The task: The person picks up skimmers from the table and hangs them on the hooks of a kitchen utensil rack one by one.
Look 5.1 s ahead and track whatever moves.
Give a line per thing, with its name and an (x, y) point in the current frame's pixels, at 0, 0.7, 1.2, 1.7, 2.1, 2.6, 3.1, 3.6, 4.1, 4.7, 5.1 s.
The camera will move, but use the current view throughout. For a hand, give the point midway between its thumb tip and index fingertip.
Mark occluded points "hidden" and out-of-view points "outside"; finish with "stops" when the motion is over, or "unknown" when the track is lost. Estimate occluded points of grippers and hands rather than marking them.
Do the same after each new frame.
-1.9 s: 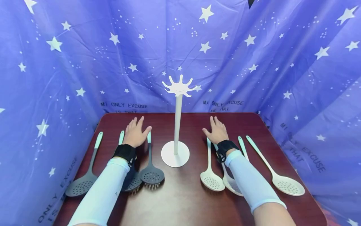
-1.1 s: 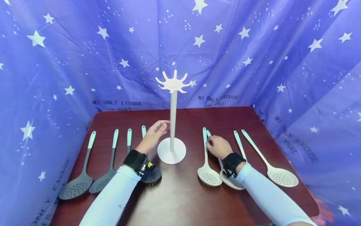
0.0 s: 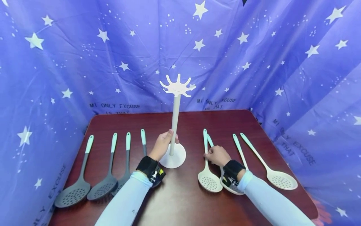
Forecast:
white skimmer with mint handle: (206, 164) (206, 139) (204, 135) (200, 136) (198, 136) (193, 136) (190, 134) (185, 131) stops
right hand: (209, 157) (207, 138) (204, 134) (201, 134) (199, 134) (195, 132) (193, 134) (195, 135) (199, 135) (206, 134) (215, 139)

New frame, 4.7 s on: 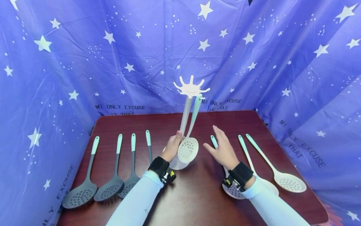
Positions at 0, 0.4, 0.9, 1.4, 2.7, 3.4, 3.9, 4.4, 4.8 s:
white skimmer with mint handle: (226, 170) (226, 170) (226, 170) (226, 170) (222, 158) (217, 136) (216, 129) (213, 128) (211, 129)
right hand: (212, 135) (221, 140) (228, 145) (225, 158) (224, 148) (220, 128) (219, 123) (213, 126) (212, 126)

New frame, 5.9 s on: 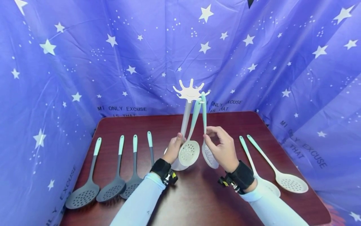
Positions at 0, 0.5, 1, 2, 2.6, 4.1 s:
white skimmer with mint handle: (253, 168) (253, 168) (253, 168) (253, 168) (245, 165) (227, 152)
right hand: (207, 132) (204, 143) (208, 144) (240, 150) (252, 159) (234, 145)

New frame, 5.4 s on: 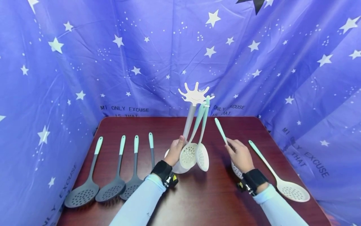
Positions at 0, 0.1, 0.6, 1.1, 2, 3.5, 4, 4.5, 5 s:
white skimmer with mint handle: (230, 150) (229, 149) (223, 146) (220, 138) (213, 119) (210, 114) (208, 118) (207, 120) (204, 125)
right hand: (229, 142) (228, 141) (223, 138) (221, 131) (214, 115) (212, 112) (209, 115) (208, 117) (206, 121)

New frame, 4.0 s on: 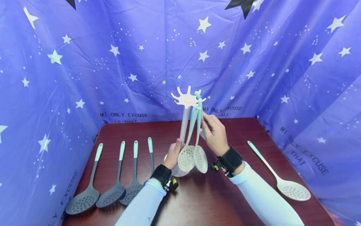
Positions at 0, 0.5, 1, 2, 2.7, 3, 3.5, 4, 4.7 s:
white skimmer with mint handle: (202, 119) (201, 121) (199, 127) (194, 132) stops
white skimmer with mint handle: (275, 174) (275, 174) (275, 174) (275, 174) (275, 174) (272, 171) (271, 170) (269, 168) (246, 148)
right hand: (203, 116) (202, 118) (201, 123) (225, 134) (261, 154) (266, 160) (268, 162) (267, 160) (246, 144)

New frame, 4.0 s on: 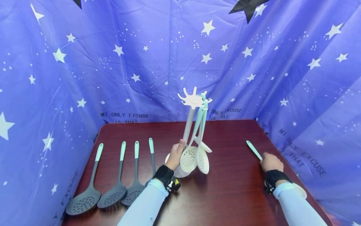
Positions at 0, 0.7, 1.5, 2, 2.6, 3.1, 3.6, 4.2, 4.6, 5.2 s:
white skimmer with mint handle: (270, 169) (249, 149) (220, 133) (210, 126) (207, 115) (203, 115) (200, 116) (196, 119) (195, 120) (195, 122)
right hand: (266, 161) (247, 145) (218, 128) (208, 121) (202, 113) (202, 113) (201, 114) (200, 117) (201, 119) (207, 122)

